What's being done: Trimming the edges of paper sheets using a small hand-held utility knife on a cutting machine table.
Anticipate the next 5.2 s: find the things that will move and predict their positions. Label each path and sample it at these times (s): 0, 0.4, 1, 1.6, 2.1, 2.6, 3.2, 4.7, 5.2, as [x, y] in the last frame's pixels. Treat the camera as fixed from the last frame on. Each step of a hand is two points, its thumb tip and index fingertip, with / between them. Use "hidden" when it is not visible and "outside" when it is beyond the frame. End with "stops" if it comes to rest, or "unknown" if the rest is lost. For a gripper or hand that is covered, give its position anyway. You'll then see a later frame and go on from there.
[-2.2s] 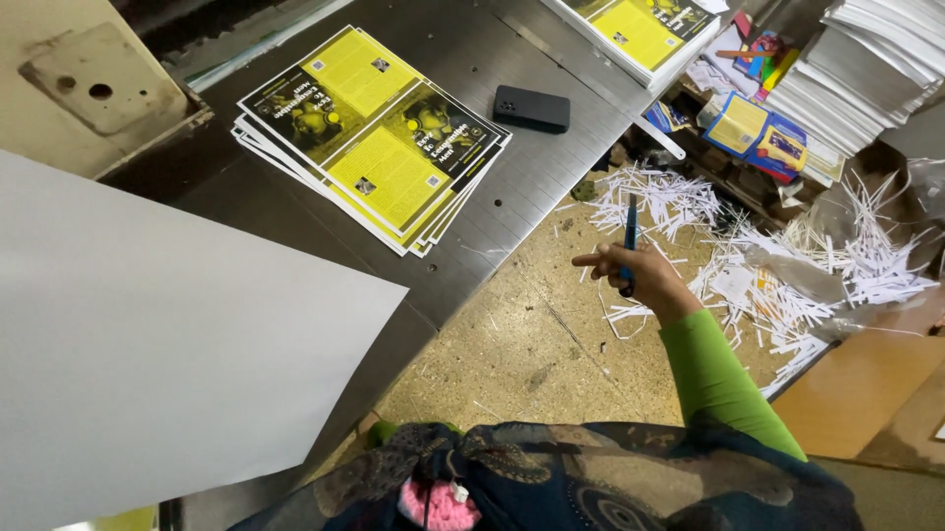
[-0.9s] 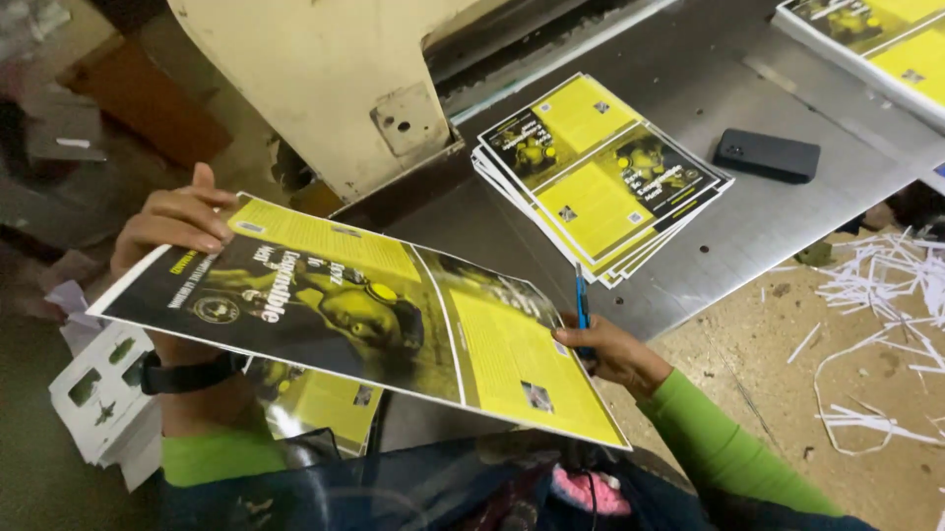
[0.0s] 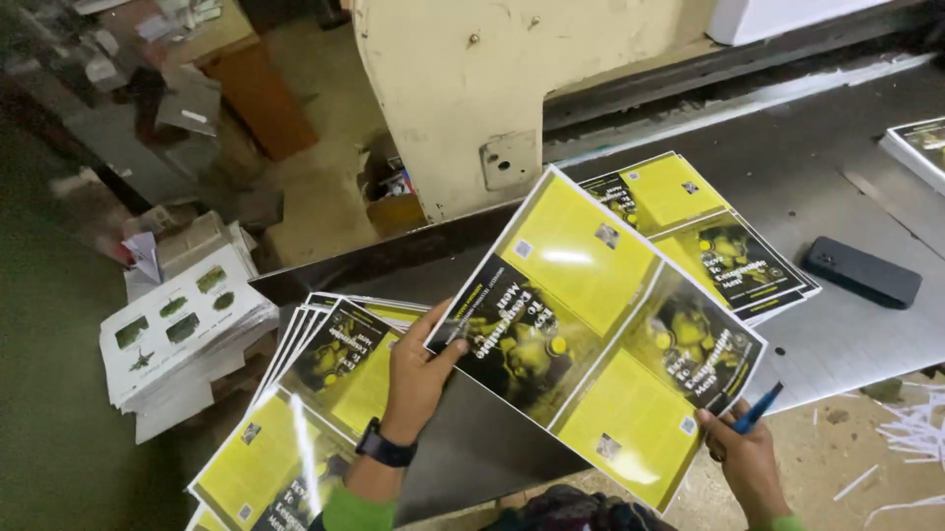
blue utility knife: [754, 413] [758, 430] [763, 427] [777, 248] [658, 215] [649, 239] [789, 223] [687, 402] [790, 399]
yellow and black printed sheet with white back: [598, 339] [611, 356] [607, 350] [575, 347] [587, 355] [582, 368] [553, 382] [524, 322] [650, 286]
left hand: [462, 340]/[449, 300] [480, 356]/[473, 318] [482, 361]/[470, 319] [457, 345]/[450, 308] [461, 352]/[462, 316] [468, 359]/[477, 324] [447, 366]/[457, 325] [405, 332]/[383, 295] [412, 352]/[403, 318]
right hand: [697, 415]/[700, 397] [704, 433]/[721, 432] [718, 428]/[713, 424] [750, 249]/[755, 212] [670, 216]/[671, 218] [676, 230]/[673, 230] [765, 256]/[762, 260] [649, 410]/[658, 403] [729, 388]/[740, 390]

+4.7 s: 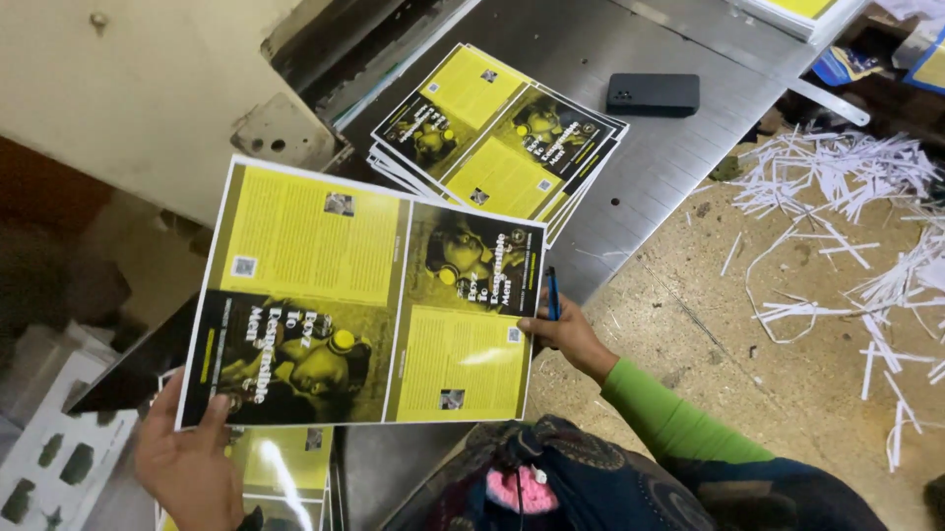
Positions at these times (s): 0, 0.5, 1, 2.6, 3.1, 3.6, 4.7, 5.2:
blue utility knife: [552, 296] [630, 250] [628, 170] [605, 282] [576, 280] [608, 159] [540, 330] [489, 339]
yellow and black printed sheet with white back: [376, 302] [479, 205] [508, 130] [475, 133] [475, 133] hidden hidden hidden
yellow and black printed sheet with white back: [273, 494] [273, 494] [273, 494] hidden [433, 165] [506, 136] [503, 128] [503, 128]
yellow and black printed sheet with white back: hidden hidden hidden [229, 427] [229, 427] [174, 496] [291, 496] [325, 448]
left hand: [225, 399]/[178, 375] [254, 408]/[227, 379] [332, 448]/[304, 424] unknown
right hand: [524, 322]/[530, 310] [583, 263]/[592, 261] [591, 182]/[603, 173] [635, 281]/[593, 258] [555, 273]/[548, 267] [574, 180]/[589, 188] [520, 348]/[512, 348] [472, 379]/[476, 370]

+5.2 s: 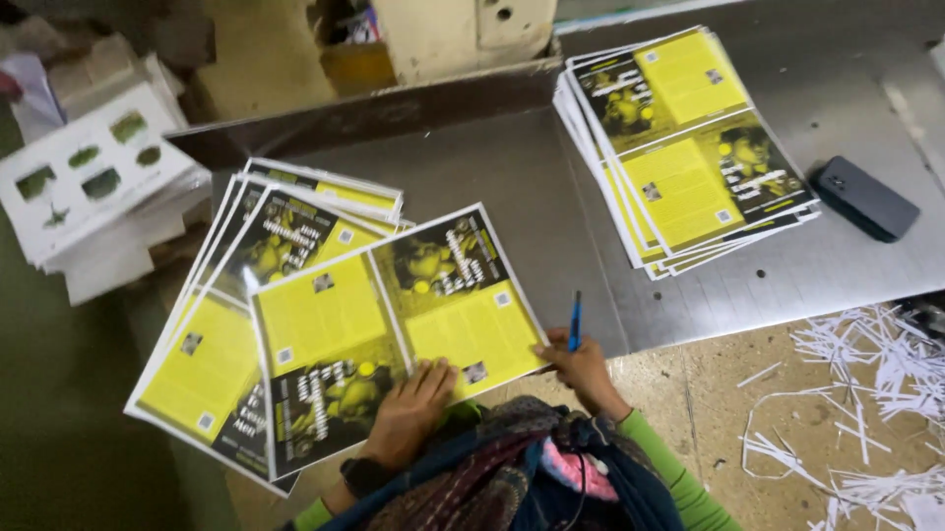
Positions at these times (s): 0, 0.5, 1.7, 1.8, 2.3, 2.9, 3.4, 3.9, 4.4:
blue utility knife: [574, 324] [672, 327] [537, 305] [549, 304] [615, 297] [521, 198] [509, 185] [507, 186] [514, 203]
yellow and black printed sheet with white back: [393, 330] [484, 280] [404, 242] [445, 200] [405, 241] [398, 260] stops
left hand: [437, 404]/[455, 372] [369, 381]/[355, 320] [324, 90]/[334, 78] [297, 55]/[301, 33] [429, 153]/[428, 144] [459, 204]/[489, 184] [465, 205]/[489, 183] [464, 207]/[488, 185] [494, 228]/[491, 184]
right hand: [538, 350]/[541, 343] [621, 335]/[625, 330] [506, 331]/[500, 325] [490, 342]/[487, 340] [606, 314]/[600, 299] [519, 214]/[519, 191] [508, 198]/[503, 178] [508, 197]/[502, 179] [516, 219]/[512, 202]

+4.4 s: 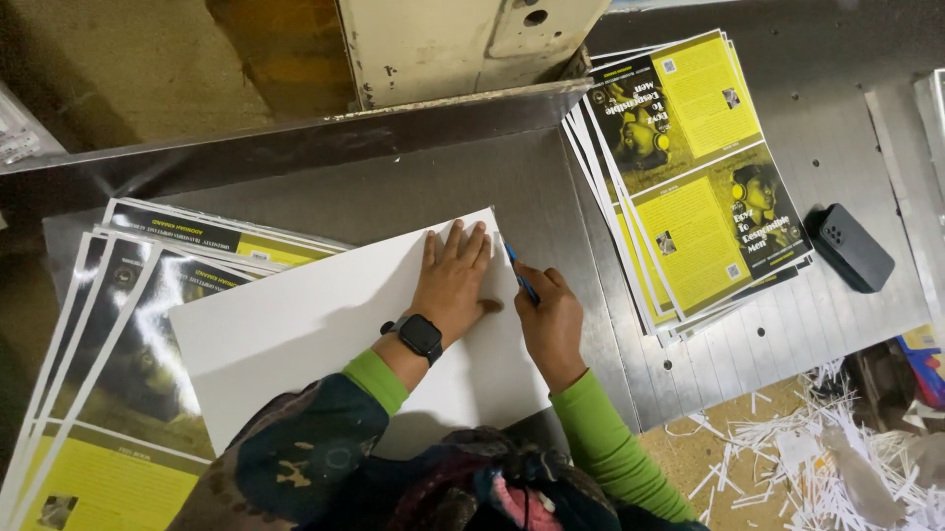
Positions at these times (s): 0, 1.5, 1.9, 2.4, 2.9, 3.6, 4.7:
blue utility knife: [520, 273] [566, 394] [570, 417] [575, 442] [617, 457] [611, 428] [922, 493]
yellow and black printed sheet with white back: [362, 336] [362, 336] [362, 336] [362, 336] [356, 336] [398, 368] [496, 448]
left hand: [495, 303]/[488, 243] [520, 333]/[489, 244] [518, 334]/[487, 245] [517, 335]/[486, 246] [477, 263]/[440, 207] [503, 285]/[497, 280] [620, 373]/[612, 365]
right hand: [523, 294]/[517, 271] [567, 410]/[558, 383] [573, 437]/[566, 414] [580, 464]/[572, 446] [613, 486]/[624, 462] [579, 434]/[588, 426] [845, 479]/[851, 458]

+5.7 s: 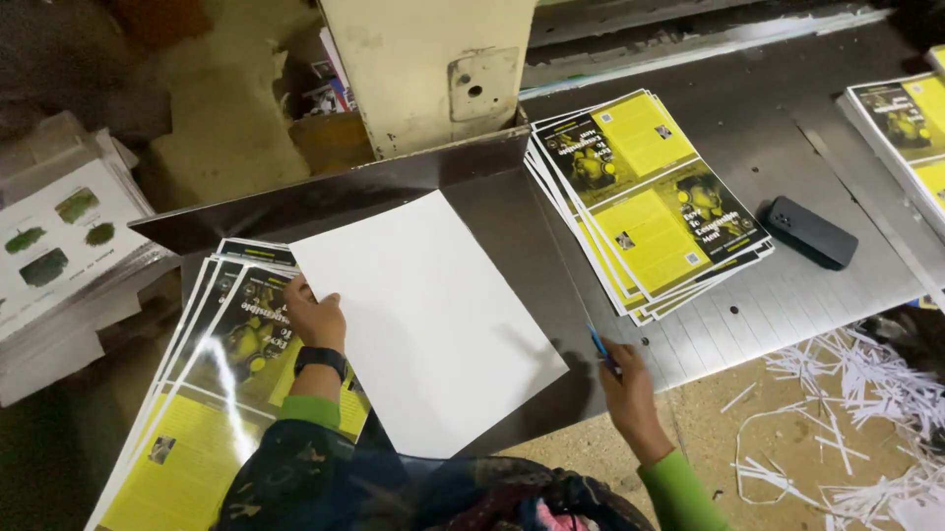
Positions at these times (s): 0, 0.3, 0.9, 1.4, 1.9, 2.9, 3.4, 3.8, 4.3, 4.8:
blue utility knife: [602, 351] [540, 336] [459, 208] [459, 205] [458, 206] [465, 217] [485, 244] [502, 268] [517, 291] [534, 316]
yellow and black printed sheet with white back: [428, 322] [420, 326] [407, 289] stops
left hand: [336, 294]/[299, 275] [425, 277]/[416, 233] [443, 272]/[442, 213] [436, 263]/[440, 211] [434, 255]/[440, 211] [436, 254]/[443, 214] [456, 271]/[441, 212] [476, 278]/[441, 214] stops
right hand: [603, 367]/[601, 339] [547, 352]/[542, 335] [463, 219]/[460, 205] [462, 215]/[456, 201] [462, 216]/[456, 201] [472, 231]/[465, 219] [490, 257]/[484, 245] [505, 279]/[497, 268] [520, 303]/[514, 292] [537, 326]/[528, 315]

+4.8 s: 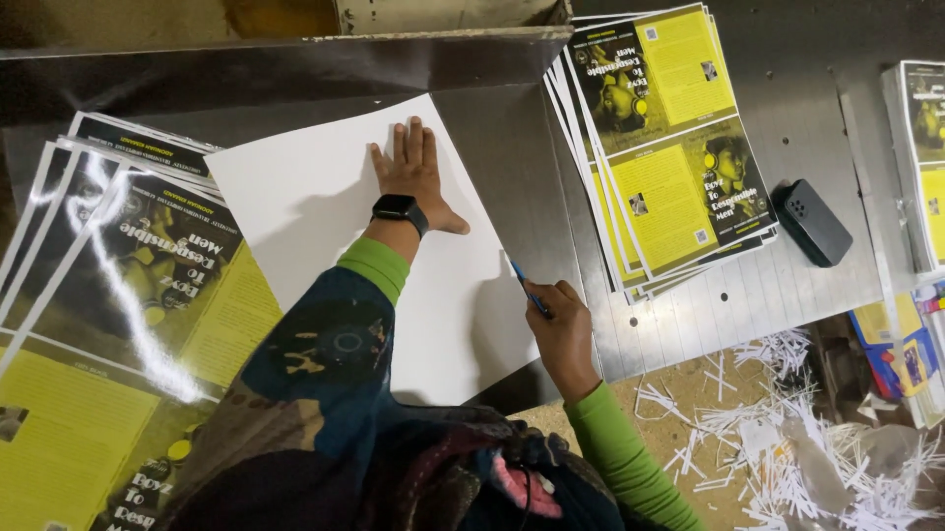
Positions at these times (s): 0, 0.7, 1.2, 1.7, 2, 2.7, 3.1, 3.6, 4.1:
blue utility knife: [530, 291] [553, 335] [565, 362] [575, 390] [584, 400] [640, 289] [693, 169] [634, 313] [687, 400]
yellow and black printed sheet with white back: [376, 258] [376, 258] [376, 258] [376, 258] [379, 255] [473, 318] outside [530, 472] [462, 312]
left hand: [468, 233]/[427, 133] [465, 235]/[428, 130] [465, 236]/[427, 130] [464, 237]/[426, 132] [451, 215]/[419, 132] [454, 128]/[443, 122] [530, 195]/[519, 194] [466, 139]/[454, 134] [239, 85]/[230, 84]
right hand: [531, 303]/[523, 288] [555, 348]/[549, 326] [566, 377]/[561, 356] [578, 402]/[573, 386] [587, 418]/[592, 395] [588, 302]/[610, 272] [613, 194]/[641, 174] [590, 336]/[599, 323] [666, 416]/[663, 404]

